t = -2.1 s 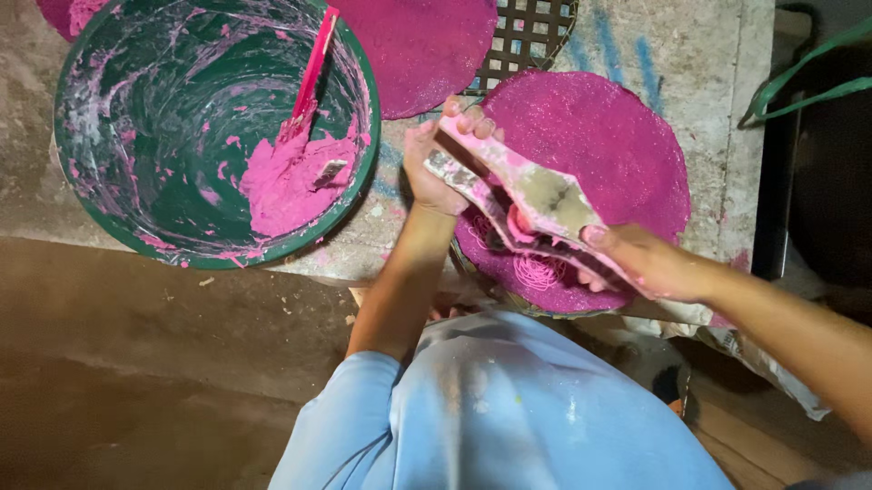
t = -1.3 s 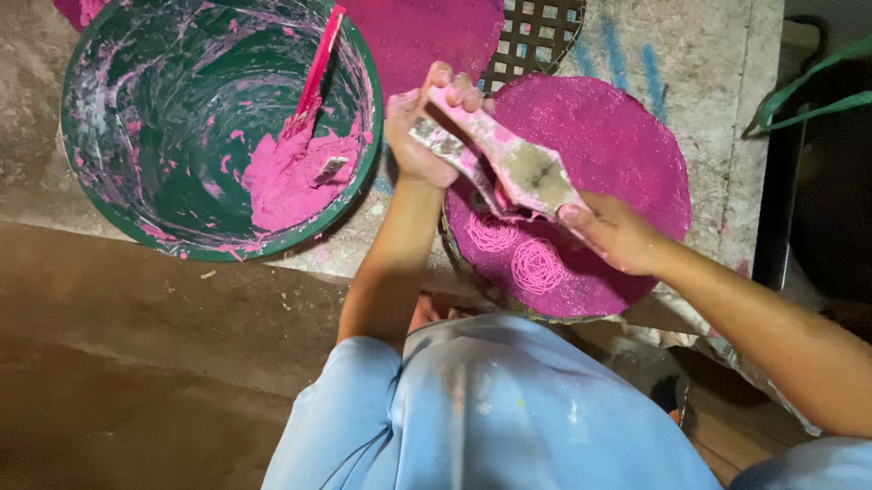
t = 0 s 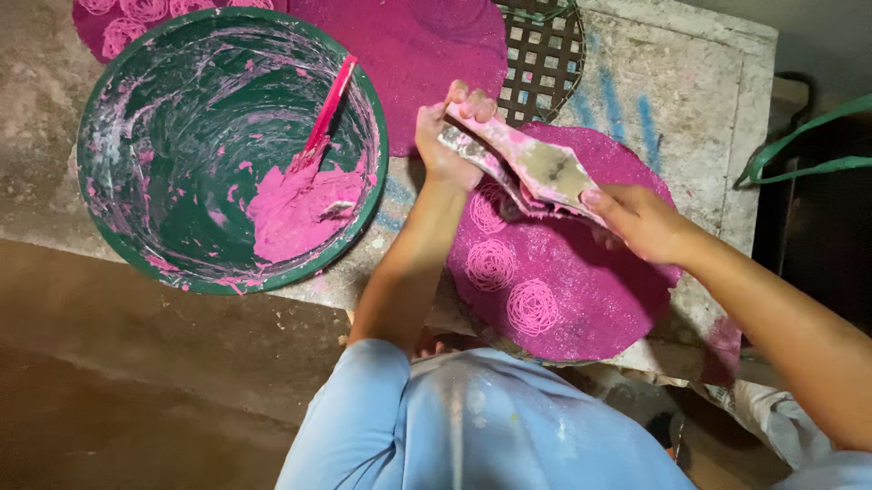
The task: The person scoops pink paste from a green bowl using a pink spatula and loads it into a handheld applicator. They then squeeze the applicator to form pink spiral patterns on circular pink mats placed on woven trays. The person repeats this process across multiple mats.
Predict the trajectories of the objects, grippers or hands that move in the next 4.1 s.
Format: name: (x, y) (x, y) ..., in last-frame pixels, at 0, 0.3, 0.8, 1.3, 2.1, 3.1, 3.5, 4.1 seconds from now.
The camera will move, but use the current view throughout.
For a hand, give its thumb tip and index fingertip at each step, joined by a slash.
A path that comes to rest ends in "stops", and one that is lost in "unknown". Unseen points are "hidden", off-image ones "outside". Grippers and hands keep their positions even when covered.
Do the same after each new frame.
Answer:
wooden hand press applicator: (542, 174) (517, 159) (576, 128) (576, 120) (604, 175) (587, 221) (603, 220) (659, 186)
left hand: (441, 101)/(454, 105) (396, 64)/(430, 64) (478, 34)/(497, 47) (480, 28)/(497, 46) (485, 61)/(518, 84) (485, 147)/(497, 164) (524, 171)/(555, 192) (562, 200)/(565, 183)
right hand: (590, 195)/(591, 223) (559, 185)/(546, 209) (620, 158)/(616, 152) (617, 146)/(613, 153) (653, 198)/(639, 239) (635, 241)/(635, 265) (659, 245)/(652, 272) (699, 234)/(673, 243)

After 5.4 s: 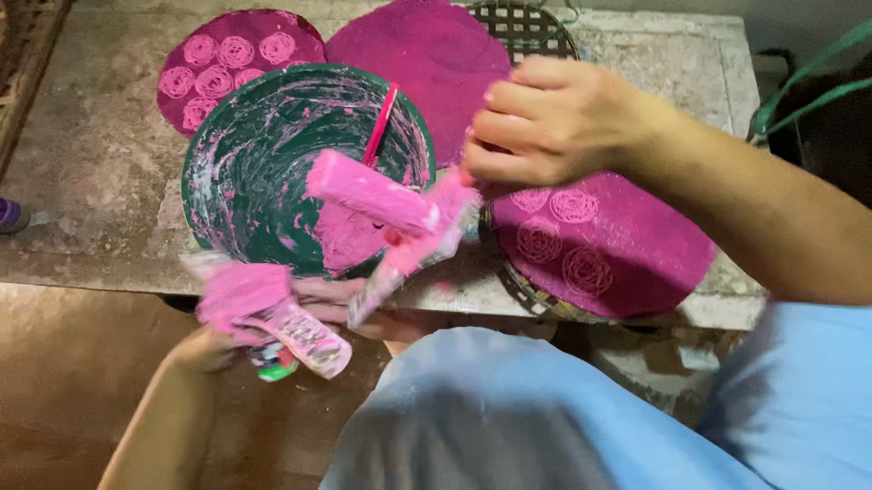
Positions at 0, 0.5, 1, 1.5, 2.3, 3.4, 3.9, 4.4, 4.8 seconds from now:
wooden hand press applicator: (307, 265) (323, 200) (411, 199) (372, 216) (214, 238) (240, 241) (199, 228) (273, 230) (209, 208)
paste-covered flat spatula: (409, 187) (409, 187) (409, 187) (409, 187) (310, 209) (350, 206) (387, 235) (306, 223) (293, 191)
left hand: (191, 384)/(339, 334) (355, 233)/(336, 204) (417, 199)/(390, 148) (389, 207)/(355, 185) (244, 225)/(229, 215) (213, 228)/(206, 205) (211, 214)/(183, 190) (290, 246)/(279, 195) (245, 217)/(223, 193)
right hand: (474, 170)/(486, 149) (422, 196)/(408, 175) (461, 243)/(436, 215) (496, 236)/(463, 217) (333, 229)/(294, 208) (367, 202)/(342, 199) (385, 220)/(386, 220) (319, 244)/(317, 231) (326, 221)/(323, 210)

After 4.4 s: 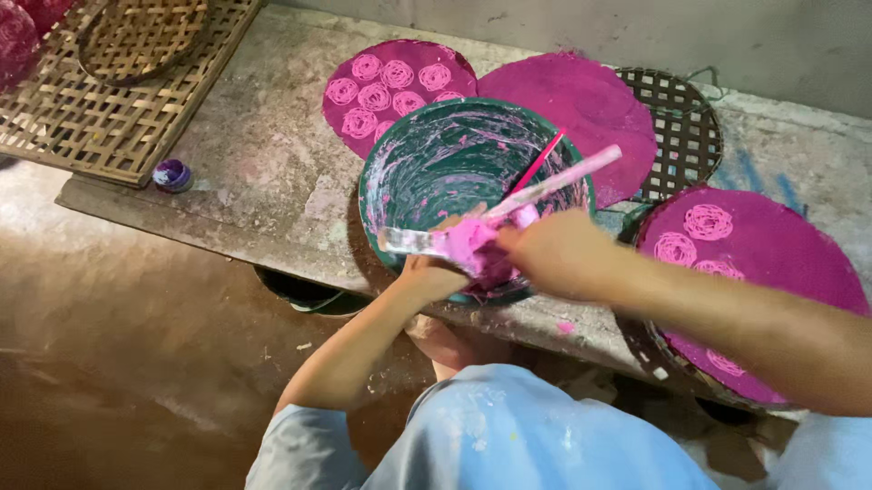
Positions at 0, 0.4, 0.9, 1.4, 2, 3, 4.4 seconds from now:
wooden hand press applicator: (470, 238) (427, 209) (453, 185) (462, 182) (456, 195) (473, 244) (425, 191)
paste-covered flat spatula: (493, 238) (496, 209) (508, 181) (512, 199) (514, 219) (505, 245) (480, 222)
left hand: (481, 255)/(484, 210) (455, 222)/(442, 198) (476, 186)/(438, 140) (487, 186)/(448, 131) (471, 203)/(418, 137) (489, 275)/(479, 218) (454, 196)/(419, 145)
right hand: (524, 259)/(518, 247) (552, 241)/(544, 231) (551, 231)/(542, 199) (542, 230)/(529, 209) (560, 245)/(541, 233) (547, 266)/(527, 255) (534, 264)/(519, 232)

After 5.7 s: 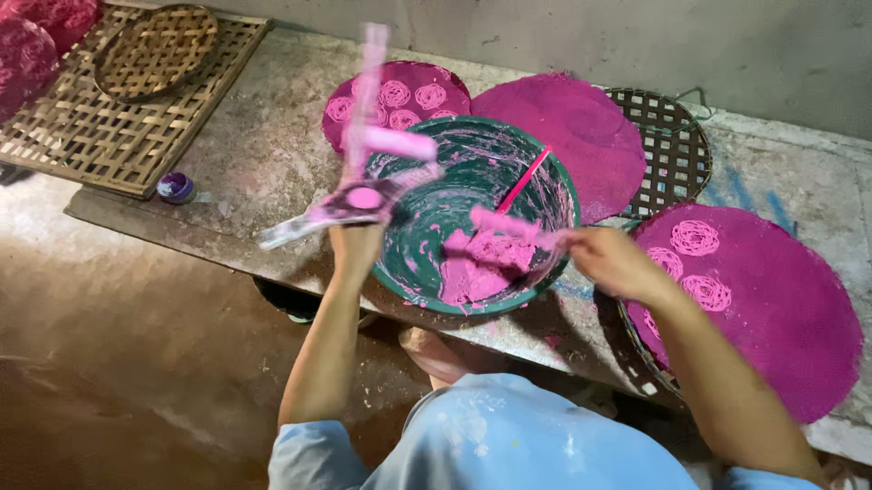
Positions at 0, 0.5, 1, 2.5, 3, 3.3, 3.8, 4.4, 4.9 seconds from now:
wooden hand press applicator: (361, 193) (661, 290) outside outside outside outside outside (867, 274) outside
paste-covered flat spatula: (525, 230) (520, 255) (516, 280) stops
left hand: (389, 205)/(373, 177) (593, 349)/(616, 316) outside (825, 268)/(839, 261) (834, 254)/(845, 253) (868, 235)/outside (788, 215)/(793, 216) (778, 196)/(788, 200) outside
right hand: (561, 249)/(544, 241) (790, 257)/(758, 165) outside outside outside outside outside outside outside

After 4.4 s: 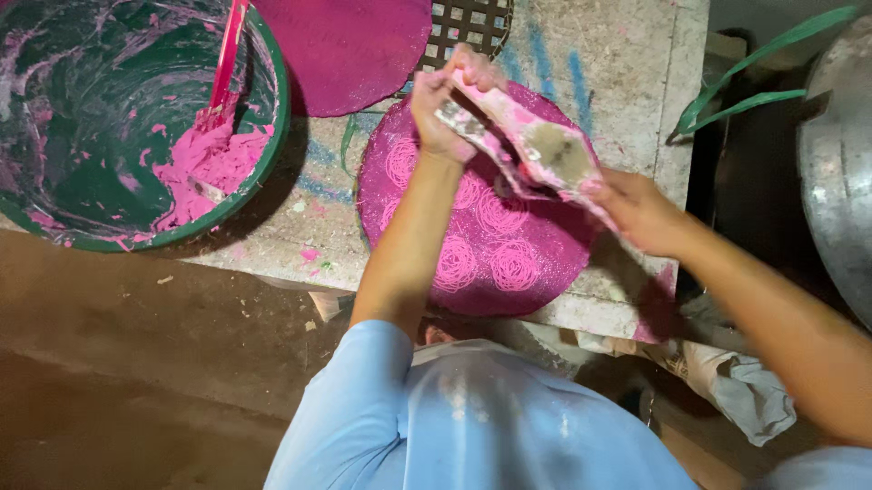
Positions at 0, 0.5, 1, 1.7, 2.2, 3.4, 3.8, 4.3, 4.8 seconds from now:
wooden hand press applicator: (542, 157) (613, 199) (630, 201) (590, 174) (537, 103) (511, 90) (595, 130) (605, 126) (611, 138)
left hand: (442, 65)/(454, 70) (512, 89)/(537, 90) (533, 103)/(551, 120) (503, 66)/(526, 84) outside/(456, 10) outside (503, 31)/(519, 46) (515, 24)/(530, 45) (531, 26)/(544, 50)
right hand: (588, 189)/(579, 194) (677, 225)/(638, 257) (677, 231)/(666, 259) (632, 208)/(609, 204) (579, 136)/(570, 150) (555, 123)/(539, 117) (641, 163)/(635, 182) (649, 153)/(648, 163) (654, 167)/(648, 187)

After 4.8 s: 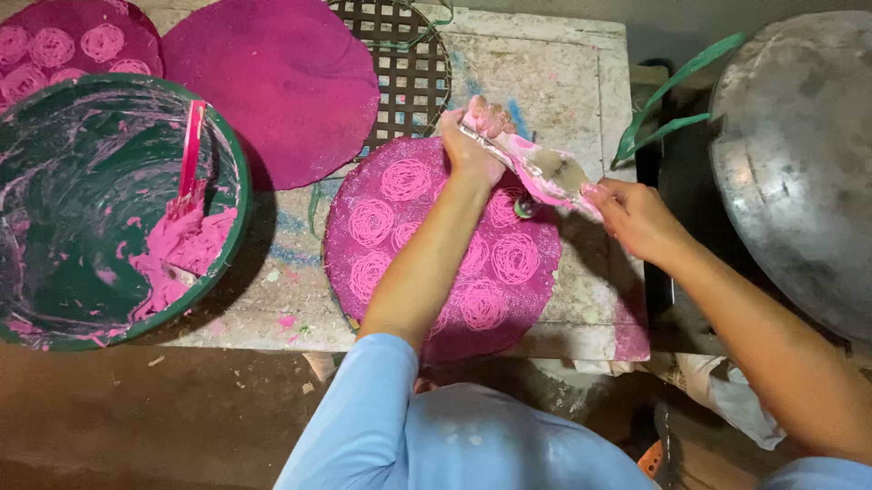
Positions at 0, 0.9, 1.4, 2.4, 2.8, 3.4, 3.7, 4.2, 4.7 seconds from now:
wooden hand press applicator: (548, 173) (345, 230) outside (26, 284) (66, 282) (84, 281) (86, 278) outside (46, 261)
paste-covered flat spatula: (178, 274) hidden hidden (191, 263) (187, 222) (198, 205) (200, 238) (158, 228) (69, 247)
left hand: (458, 90)/(472, 107) (380, 254)/(385, 212) outside (62, 281)/(72, 282) (99, 279)/(102, 278) (113, 277)/(110, 272) (117, 277)/(112, 271) outside (78, 274)/(76, 248)
right hand: (592, 193)/(594, 210) (447, 280)/(446, 211) outside/(254, 444) (149, 248)/(157, 237) (197, 229)/(195, 215) (199, 218)/(191, 204) (186, 250)/(186, 239) (166, 209)/(180, 214) (57, 253)/(49, 246)

